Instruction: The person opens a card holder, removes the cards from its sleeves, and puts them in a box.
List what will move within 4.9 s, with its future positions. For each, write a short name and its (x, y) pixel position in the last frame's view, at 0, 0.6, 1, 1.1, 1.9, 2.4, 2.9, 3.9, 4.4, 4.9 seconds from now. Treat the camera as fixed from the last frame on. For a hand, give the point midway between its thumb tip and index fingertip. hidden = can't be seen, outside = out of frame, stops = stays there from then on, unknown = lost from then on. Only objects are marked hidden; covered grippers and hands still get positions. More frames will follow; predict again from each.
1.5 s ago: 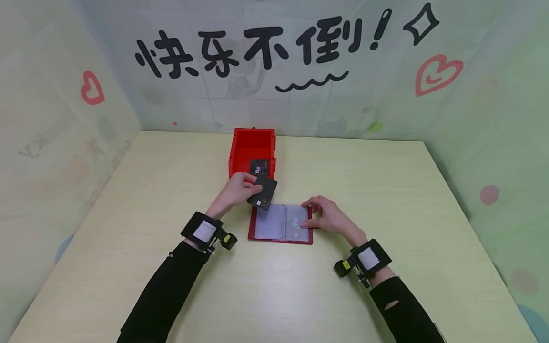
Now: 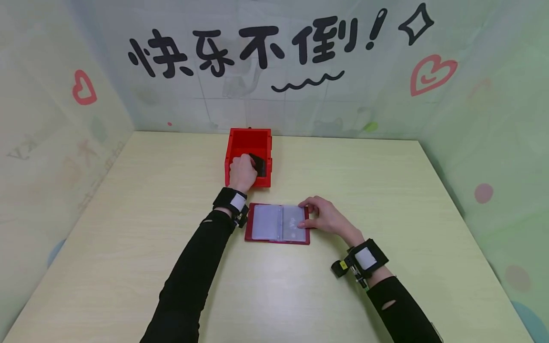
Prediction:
left hand: (253, 167) (254, 173) (259, 175) (263, 183) (282, 216) (277, 216) (276, 209) (263, 208) (266, 206) (278, 209)
right hand: (294, 214) (294, 214) (294, 214) (294, 214) (294, 212) (291, 210) (284, 205) (292, 211) stops

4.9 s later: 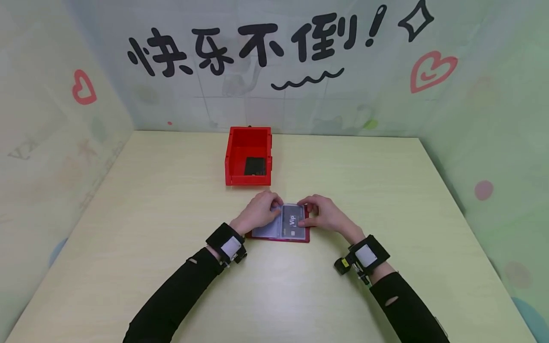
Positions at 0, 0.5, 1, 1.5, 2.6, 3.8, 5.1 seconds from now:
black VIP card: (293, 222) (293, 222) (293, 222) (294, 221) (286, 221) (264, 196) (254, 161)
left hand: (278, 207) (278, 207) (279, 206) (282, 209) (278, 214) (260, 186) (248, 154)

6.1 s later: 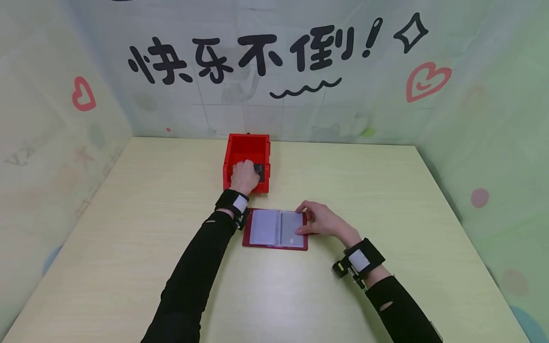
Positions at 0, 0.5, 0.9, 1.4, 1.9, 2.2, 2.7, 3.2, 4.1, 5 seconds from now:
left hand: (254, 174) (264, 186) (273, 220) (272, 220) (263, 220) (260, 218) (260, 209) (262, 211) (274, 215) (276, 212)
right hand: (292, 220) (292, 220) (291, 220) (292, 214) (287, 213) (279, 213) (276, 217) (285, 218) (291, 219) (291, 219)

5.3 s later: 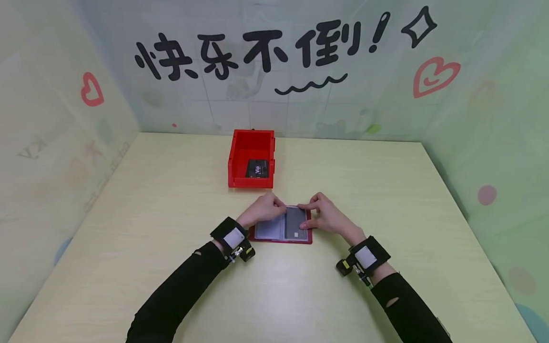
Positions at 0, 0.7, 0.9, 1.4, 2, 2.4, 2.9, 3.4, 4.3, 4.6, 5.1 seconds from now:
black plastic card: (296, 223) (295, 225) (294, 225) (292, 225) (287, 223) (279, 221) (269, 216) (260, 194) (255, 163) (259, 163) (259, 166)
left hand: (282, 209) (281, 219) (280, 218) (278, 216) (277, 219) (271, 217) (267, 209) (257, 189) (249, 159) (254, 158) (257, 165)

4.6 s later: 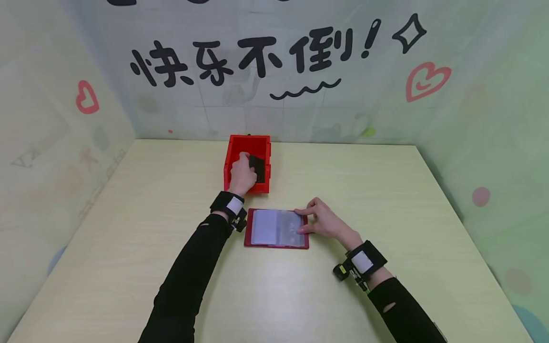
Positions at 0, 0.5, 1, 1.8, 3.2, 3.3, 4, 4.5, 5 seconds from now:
left hand: (250, 163) (253, 169) (255, 177) (268, 196) (278, 221) (278, 220) (264, 216) (263, 210) (266, 211)
right hand: (292, 219) (292, 219) (292, 219) (292, 219) (293, 214) (293, 214) (279, 214) (276, 221) (289, 218)

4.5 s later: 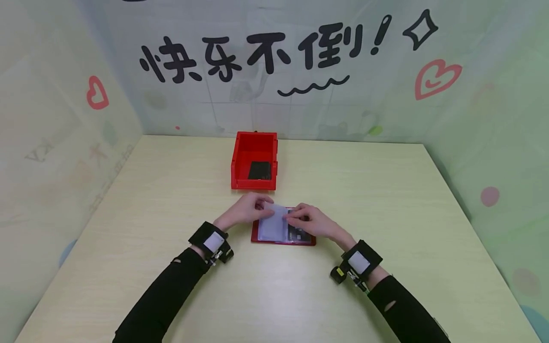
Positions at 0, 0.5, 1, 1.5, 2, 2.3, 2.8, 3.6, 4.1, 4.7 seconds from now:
black VIP card: (299, 226) (299, 226) (299, 226) (299, 226) (299, 226) (300, 226) (299, 225) (293, 225) (281, 221) (274, 218)
left hand: (270, 207) (272, 208) (282, 212) (284, 211) (286, 210) (285, 210) (284, 209) (285, 216) (278, 210) (273, 205)
right hand: (283, 219) (295, 216) stops

